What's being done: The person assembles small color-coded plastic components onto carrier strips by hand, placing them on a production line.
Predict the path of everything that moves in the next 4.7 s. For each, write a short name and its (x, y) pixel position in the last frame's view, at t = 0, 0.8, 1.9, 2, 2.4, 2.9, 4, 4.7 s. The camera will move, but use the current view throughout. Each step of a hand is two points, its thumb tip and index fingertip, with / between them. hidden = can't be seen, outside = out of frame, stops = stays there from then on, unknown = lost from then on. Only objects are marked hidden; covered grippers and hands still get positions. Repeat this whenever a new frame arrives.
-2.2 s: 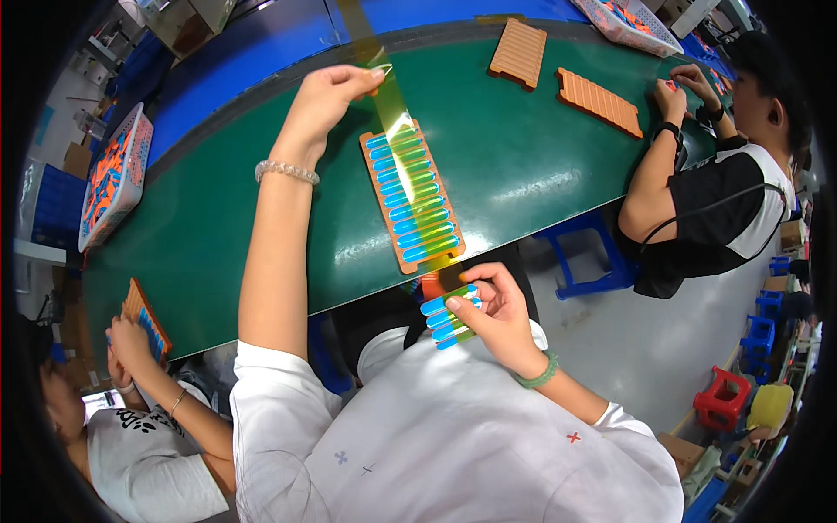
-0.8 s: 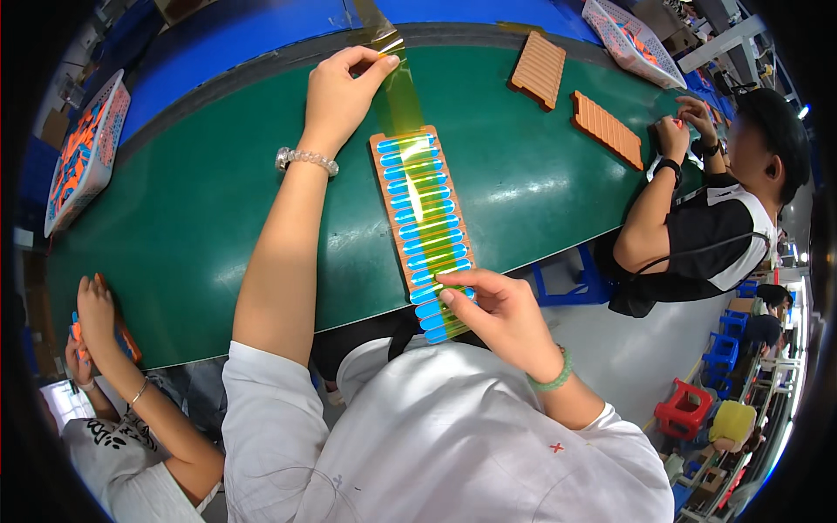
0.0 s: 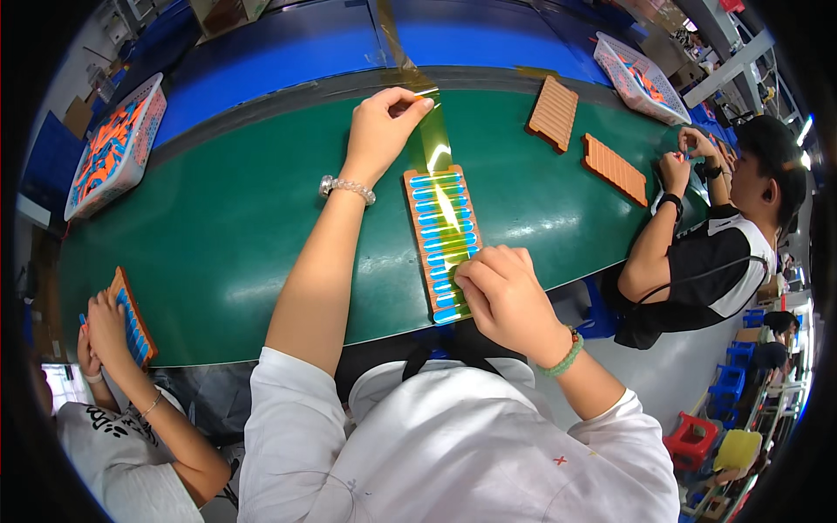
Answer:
yellow tape strip with blue pieces: (447, 248) (454, 250) (446, 236) (450, 245) (517, 251) (528, 302) (467, 294) (467, 294)
orange grooved tray: (443, 243) (443, 243) (443, 243) (443, 243) (439, 238) (311, 254) (215, 271) (215, 271)
left hand: (428, 103)/(420, 106) (441, 113)/(431, 115) (404, 68)/(413, 68) (408, 72)/(422, 81) (463, 150)/(455, 142) (334, 242)/(333, 195) (342, 267)/(337, 239) (340, 282)/(336, 255)
right hand: (465, 284)/(467, 282) (437, 171)/(438, 171) (470, 144)/(443, 155) (438, 148)/(418, 163) (520, 134)/(501, 160) (532, 267)/(510, 271) (441, 355)/(438, 348) (415, 349)/(412, 344)

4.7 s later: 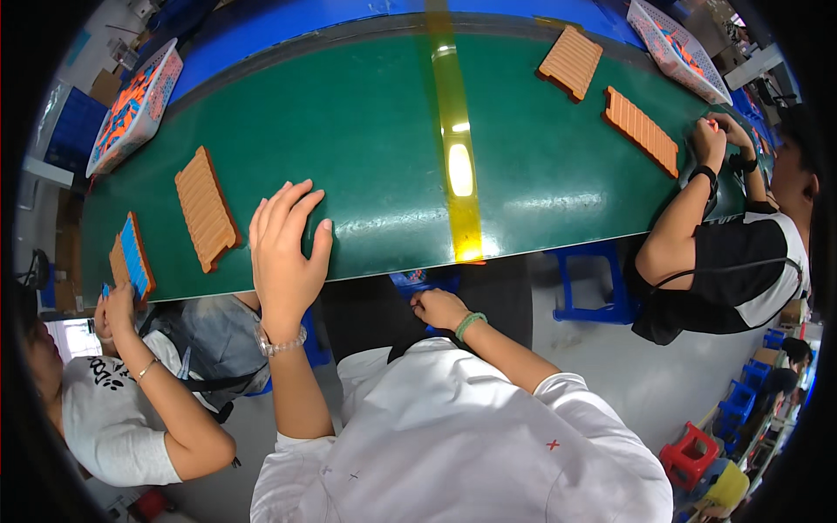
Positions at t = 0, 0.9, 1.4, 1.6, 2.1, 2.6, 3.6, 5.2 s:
yellow tape strip with blue pieces: (467, 248) (468, 260) (468, 283) (464, 300) (454, 294) (461, 279) (449, 297) (464, 291)
left hand: (320, 223)/(317, 195) (321, 225)/(318, 200) (320, 226)/(318, 202) (320, 224)/(318, 201) (331, 222)/(331, 205) (437, 206)/(430, 206) (432, 205)/(428, 206) (427, 204)/(426, 192)
right hand: (417, 309)/(416, 304) (462, 280)/(465, 262) (469, 295)/(468, 302) (462, 320)/(463, 322) (458, 306)/(457, 312) (461, 282)/(458, 294) (449, 305)/(454, 320) (467, 297)/(465, 307)

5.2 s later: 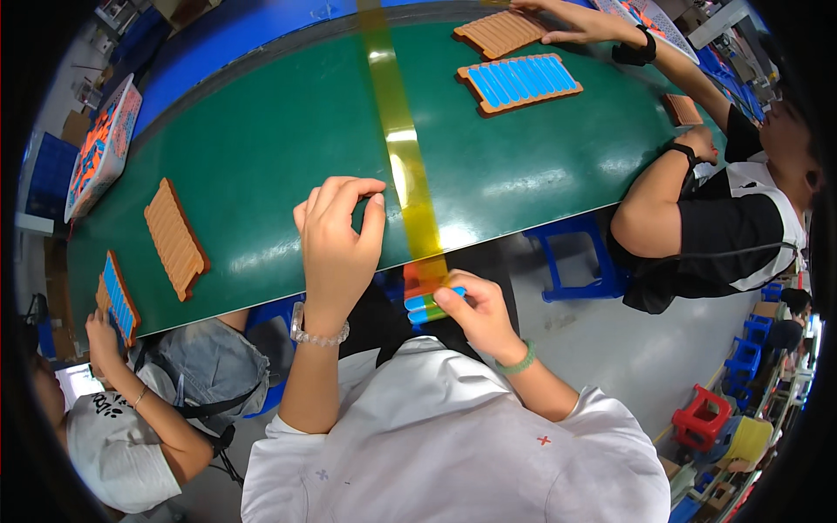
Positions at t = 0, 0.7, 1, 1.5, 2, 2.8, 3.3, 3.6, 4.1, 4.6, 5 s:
yellow tape strip with blue pieces: (432, 285) (468, 290) (452, 292) (473, 286) (456, 292) (412, 285) (420, 264) (424, 251) (421, 250) (405, 211) (399, 197)
orange grooved tray: (519, 81) (499, 126) (406, 191) (382, 193) (384, 191) (389, 184) stops
left hand: (381, 201)/(379, 190) (446, 167)/(420, 75) (337, 229)/(329, 126) (336, 251)/(365, 224) (337, 256)/(382, 246) (362, 60)/(360, 67) (343, 56)/(339, 58) (337, 55)/(334, 58) stops
right hand: (436, 291)/(437, 301) (473, 296)/(471, 312) (458, 300)/(458, 312) (480, 288)/(476, 303) (461, 292)/(461, 309) (418, 302)/(416, 310) (430, 276)/(424, 256) (437, 272)/(426, 249) (434, 276)/(424, 248) (437, 292)/(428, 253) (427, 252)/(424, 245)

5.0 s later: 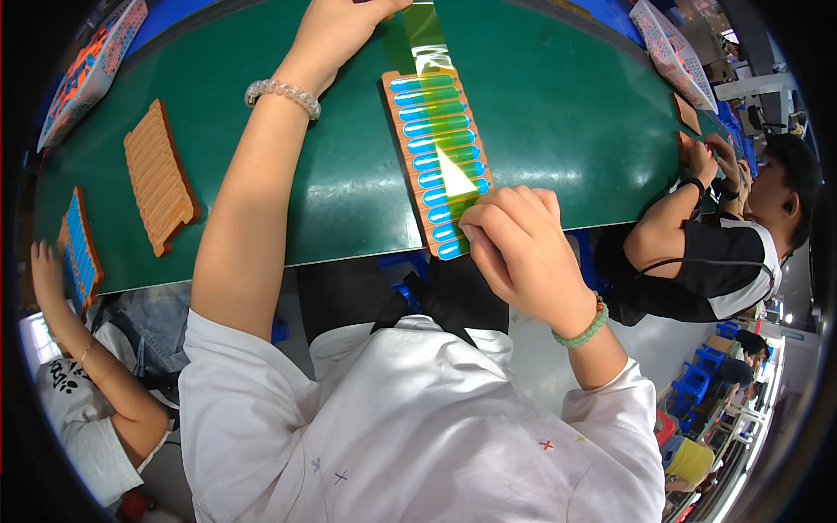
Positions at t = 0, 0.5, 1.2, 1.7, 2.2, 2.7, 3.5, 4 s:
yellow tape strip with blue pieces: (451, 170) (444, 158) (440, 155) (441, 155) (440, 161) (440, 160) (447, 159) (446, 151)
left hand: outside outside outside outside outside outside (424, 2)/(417, 4) outside
right hand: (473, 236)/(476, 228) (468, 199)/(470, 195) (452, 146)/(449, 139) (444, 117)/(442, 115) (430, 117)/(427, 98) (436, 122)/(439, 110) (425, 62)/(427, 62) (465, 120)/(469, 88)

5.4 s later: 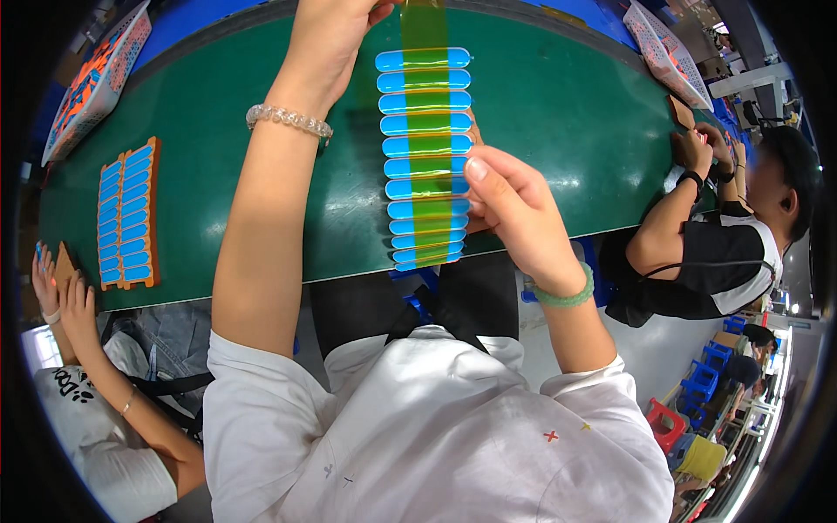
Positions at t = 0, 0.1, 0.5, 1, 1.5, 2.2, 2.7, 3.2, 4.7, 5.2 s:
yellow tape strip with blue pieces: (428, 160) (423, 158) (410, 158) (419, 166) (432, 173) (450, 174) (455, 173) (470, 168) (567, 161) (581, 162)
orange grooved tray: (471, 150) (470, 136) (501, 121) (595, 85) stops
orange grooved tray with blue pieces: (140, 212) (140, 212) (140, 212) (140, 212) (140, 212) (140, 212) (148, 206) (213, 197) (452, 166) (457, 164)
orange grooved tray with blue pieces: (111, 222) (111, 222) (111, 222) (111, 222) (111, 222) (111, 222) (119, 219) (164, 227) (380, 164) (384, 160)
left hand: outside outside outside outside (422, 22)/(414, 21) (126, 290)/(97, 282) (116, 276)/(84, 262) (170, 292)/(130, 273) (354, 243)/(326, 189) (354, 240)/(326, 190)
right hand: (469, 164)/(434, 170) (473, 165)/(455, 158) (504, 146)/(499, 122) (528, 60)/(526, 60) (450, 91)/(441, 104) (478, 90)/(460, 95) (479, 71)/(452, 90) (493, 66)/(473, 81) unknown

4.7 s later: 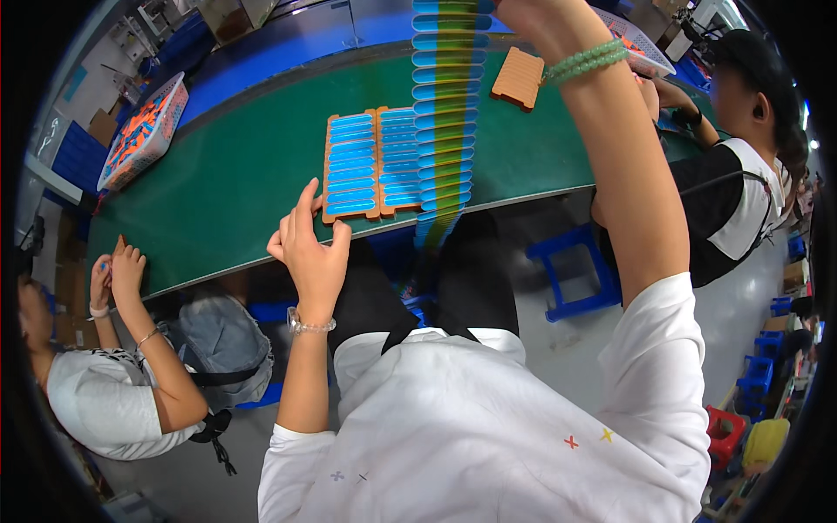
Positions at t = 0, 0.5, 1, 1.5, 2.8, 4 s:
yellow tape strip with blue pieces: (447, 118) (459, 115) (449, 112) (457, 126) (442, 214) (433, 222)
orange grooved tray with blue pieces: (400, 160) (405, 158) (406, 158) (415, 154) (426, 155) (426, 155)
orange grooved tray with blue pieces: (351, 166) (354, 164) (365, 161) (372, 160) stops
left hand: (338, 224)/(313, 183) (338, 223)/(314, 184) (349, 221)/(332, 178) (361, 225)/(346, 185) (328, 169)/(332, 156) (400, 51)/(399, 60)
right hand: outside outside outside (466, 19)/(450, 28) (453, 197)/(442, 207) (430, 248)/(449, 179)

